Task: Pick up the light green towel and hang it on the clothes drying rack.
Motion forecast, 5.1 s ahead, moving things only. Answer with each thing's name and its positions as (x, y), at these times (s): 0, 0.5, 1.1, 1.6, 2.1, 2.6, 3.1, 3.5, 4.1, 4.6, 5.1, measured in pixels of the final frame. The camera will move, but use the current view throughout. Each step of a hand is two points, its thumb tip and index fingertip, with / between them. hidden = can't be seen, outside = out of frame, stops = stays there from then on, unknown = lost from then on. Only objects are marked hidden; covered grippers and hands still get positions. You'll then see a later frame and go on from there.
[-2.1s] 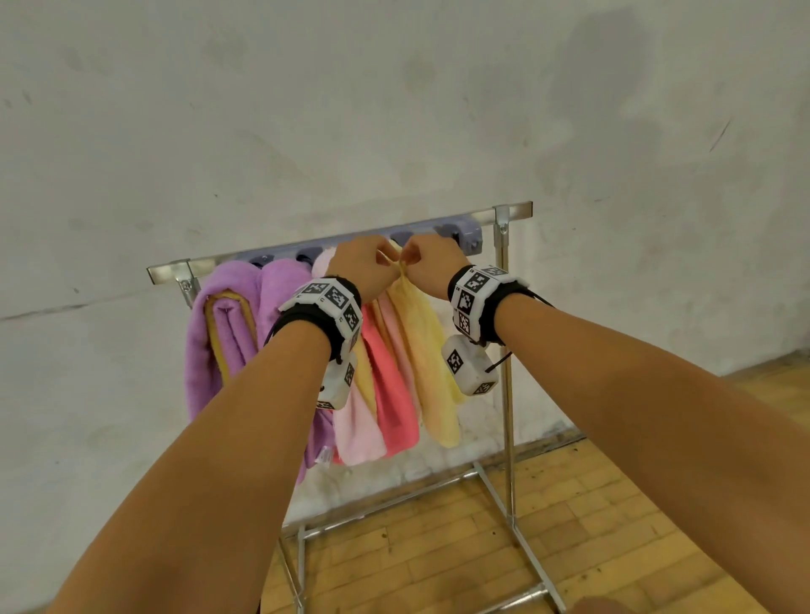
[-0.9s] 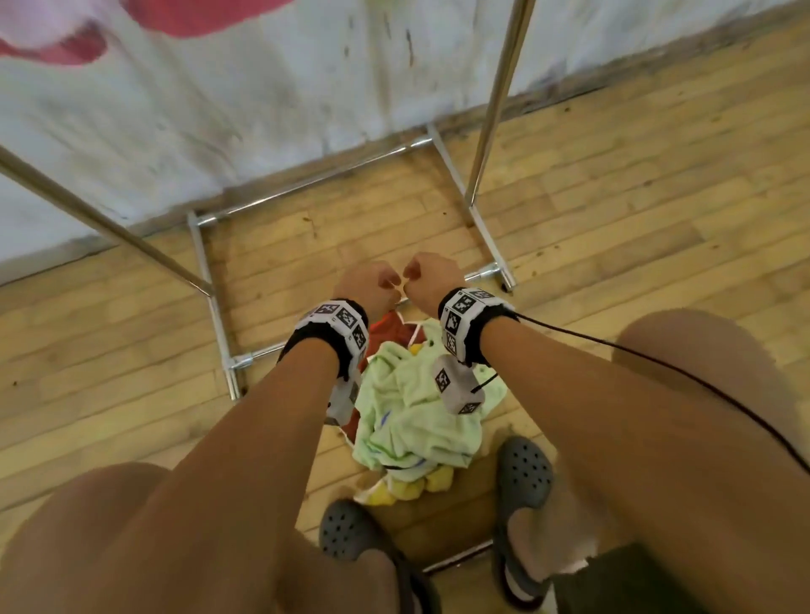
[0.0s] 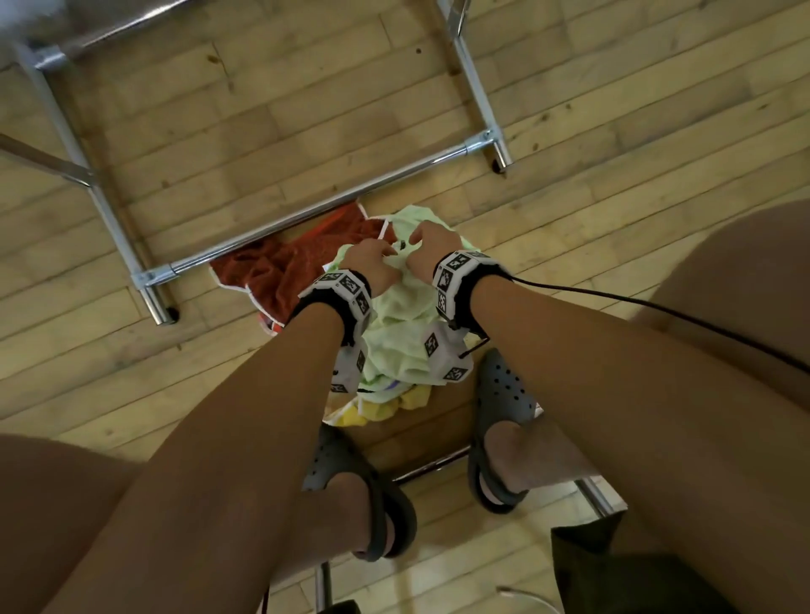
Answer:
light green striped towel: (402, 327) (392, 347) outside outside outside hidden (336, 592) (325, 592) (301, 564) (338, 533) (321, 499)
left hand: (397, 274)/(394, 260) (379, 216)/(386, 210) (127, 79)/(158, 63) (307, 168)/(296, 151) outside unknown
right hand: (410, 255)/(420, 236) (371, 215)/(386, 232) (302, 214)/(339, 186) (238, 117)/(279, 66) (286, 51)/outside outside (305, 131)/(272, 5) outside (329, 78)/(318, 74) (300, 60)/(271, 3) (313, 91)/(293, 66)

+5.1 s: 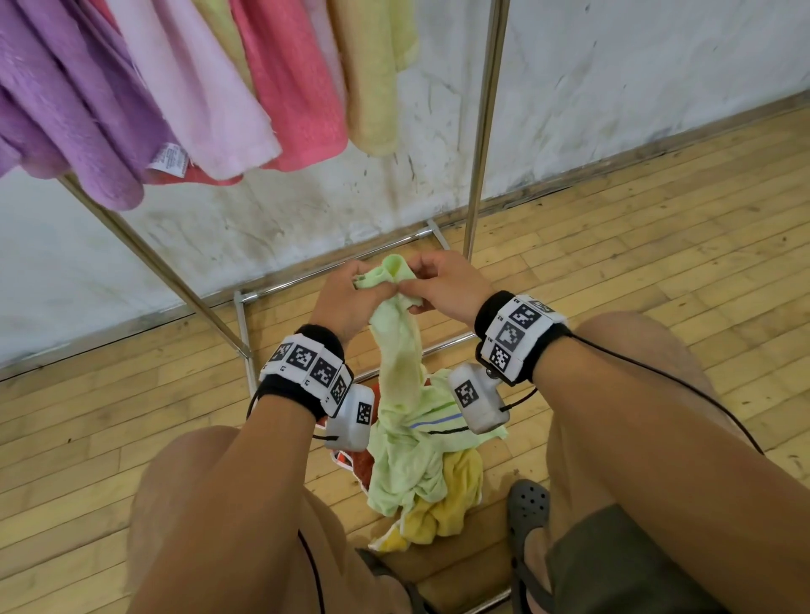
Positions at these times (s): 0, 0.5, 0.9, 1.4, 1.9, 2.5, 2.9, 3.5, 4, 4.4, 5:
light green striped towel: (401, 361) (409, 367) (407, 363) (406, 358) (405, 356) (410, 354) (409, 356) (422, 330) (388, 164) (392, 54) outside
left hand: (398, 287)/(380, 277) (394, 283)/(406, 269) (411, 296)/(401, 275) (404, 279)/(390, 278) (408, 274)/(387, 283) (405, 279)/(385, 279) (397, 273)/(395, 259) (353, 159)/(366, 151) outside outside unknown
right hand: (400, 287)/(396, 282) (406, 281)/(398, 281) (402, 273)/(399, 278) (408, 272)/(404, 274) (404, 280)/(400, 272) (409, 272)/(421, 269) (397, 265)/(419, 261) (407, 124)/(371, 127) outside outside unknown

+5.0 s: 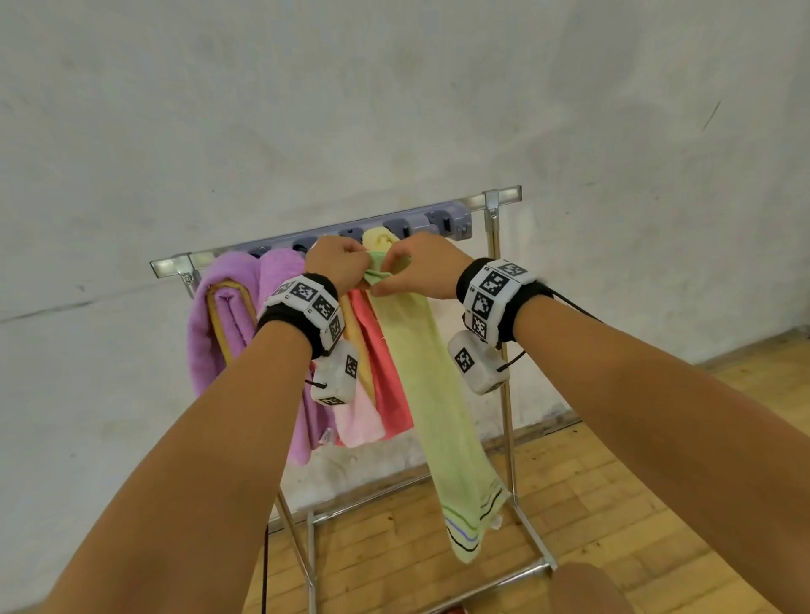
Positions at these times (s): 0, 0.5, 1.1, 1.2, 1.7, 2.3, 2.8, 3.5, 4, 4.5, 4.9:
light green striped towel: (434, 399) (421, 388) (427, 392) (423, 386) (421, 370) (438, 371) (441, 371) (435, 367) (437, 336) (427, 356) (421, 348)
left hand: (361, 262)/(374, 264) (363, 251)/(364, 262) (353, 246)/(359, 256) (363, 241)/(369, 248) (367, 224)/(373, 219) (371, 222)/(381, 226) (403, 259)/(406, 251) (399, 260)/(395, 246) (397, 252)/(381, 234) (399, 246)/(385, 218) (371, 244)/(385, 231)
right hand: (372, 284)/(385, 277) (391, 270)/(411, 278) (381, 250)/(381, 254) (380, 244)/(379, 248) (385, 265)/(388, 259) (394, 259)/(393, 265) (404, 233)/(411, 234) (400, 228)/(401, 221) (399, 234)/(403, 226) (400, 231)/(411, 221) (406, 229)/(414, 211)

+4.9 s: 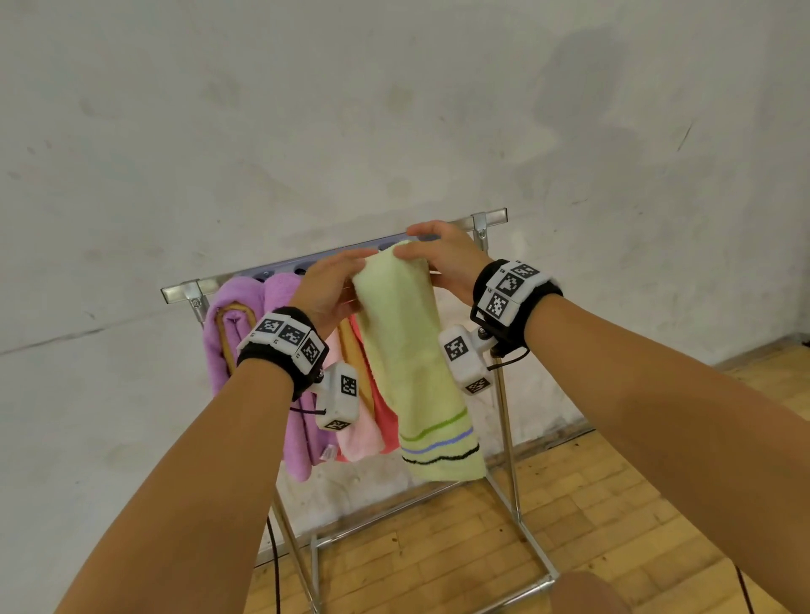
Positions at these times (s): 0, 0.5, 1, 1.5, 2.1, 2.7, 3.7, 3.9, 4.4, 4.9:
light green striped towel: (415, 361) (421, 345) (377, 309) (375, 332) (375, 346) (392, 348) (400, 355) (396, 358) (402, 364) (402, 353)
left hand: (366, 266)/(378, 254) (365, 256)/(366, 258) (357, 236)/(351, 234) (343, 240)/(347, 232) (342, 255)/(344, 246) (363, 266)/(362, 262) (374, 286)/(360, 261) (373, 288)/(363, 259) (373, 295)/(359, 257) (376, 294)/(370, 270)
right hand: (397, 252)/(404, 236) (391, 233)/(404, 229) (383, 248)/(391, 241) (413, 226)/(396, 216) (397, 253)/(389, 247) (381, 284)/(380, 261) (391, 279)/(390, 262) (388, 284)/(391, 257) (394, 289)/(391, 261) (382, 278)/(391, 259)

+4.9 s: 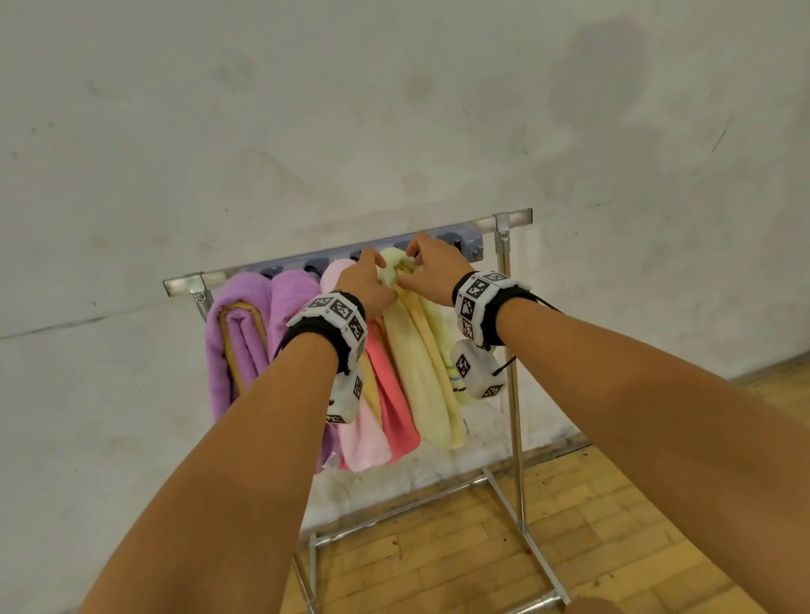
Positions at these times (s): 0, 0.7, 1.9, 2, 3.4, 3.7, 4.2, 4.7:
light green striped towel: (411, 354) (424, 415) stops
left hand: (392, 298)/(387, 270) (425, 503)/(429, 484) outside outside (442, 565)/(446, 551) (445, 546)/(446, 539) (445, 534)/(440, 516) (453, 549)/(450, 542)
right hand: (400, 280)/(409, 260) (438, 494)/(443, 483) outside outside (453, 579)/(447, 539) (449, 558)/(460, 548) (450, 560)/(452, 535) (456, 545)/(453, 538)

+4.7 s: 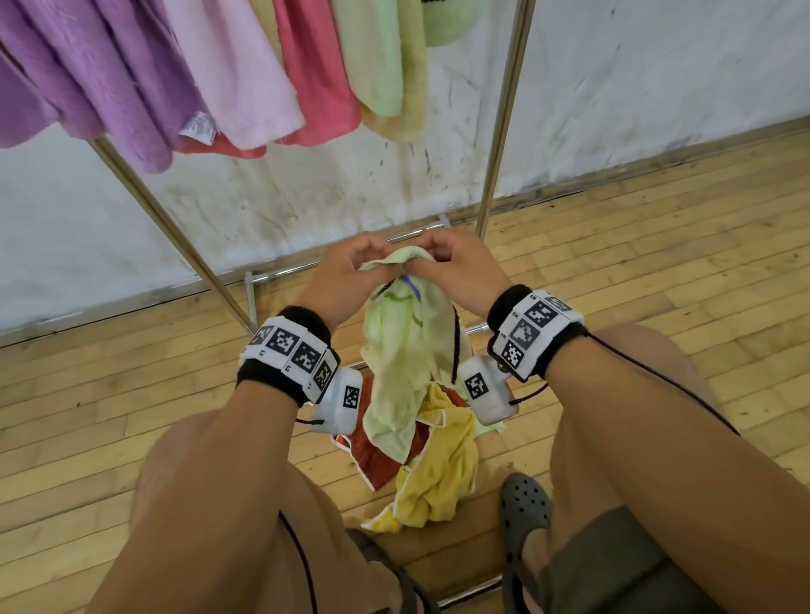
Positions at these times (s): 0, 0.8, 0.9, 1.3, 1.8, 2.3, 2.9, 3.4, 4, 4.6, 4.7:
left hand: (403, 266)/(399, 258) (399, 267)/(392, 255) (406, 268)/(403, 256) (390, 249)/(387, 252) (422, 291)/(429, 267) (414, 274)/(416, 271) (400, 261)/(404, 257) (414, 280)/(412, 272) (403, 270)/(400, 255) (419, 283)/(401, 253) (406, 279)/(387, 252)
right hand: (407, 263)/(402, 255) (398, 268)/(401, 268) (400, 263)/(404, 264) (428, 274)/(420, 264) (418, 255)/(406, 251) (439, 262)/(430, 267) (452, 267)/(427, 261) (452, 265)/(420, 255) (411, 260)/(418, 279) (414, 257)/(416, 263) (399, 281)/(417, 278)

